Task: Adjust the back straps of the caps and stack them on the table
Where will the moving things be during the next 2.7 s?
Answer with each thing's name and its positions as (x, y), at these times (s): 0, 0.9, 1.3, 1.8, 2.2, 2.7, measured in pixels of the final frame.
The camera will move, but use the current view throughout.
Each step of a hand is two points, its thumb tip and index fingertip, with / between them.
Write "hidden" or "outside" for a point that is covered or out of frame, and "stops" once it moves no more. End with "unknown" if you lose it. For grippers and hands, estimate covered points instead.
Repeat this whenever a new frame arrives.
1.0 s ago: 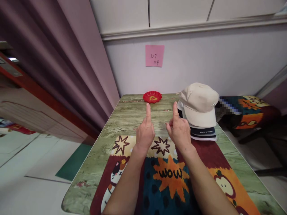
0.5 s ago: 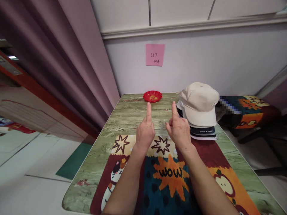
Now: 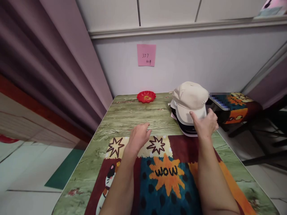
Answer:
beige baseball cap: (191, 100) (191, 100) (177, 109) (160, 115) (148, 126) (156, 133)
left hand: (150, 130)/(150, 126) (151, 135)/(151, 130) (152, 131)/(152, 126) (135, 114)/(143, 113) (137, 117)/(135, 115) (156, 127)/(156, 125)
right hand: (191, 112)/(210, 109) (195, 113)/(210, 113) (197, 108)/(200, 108) unknown

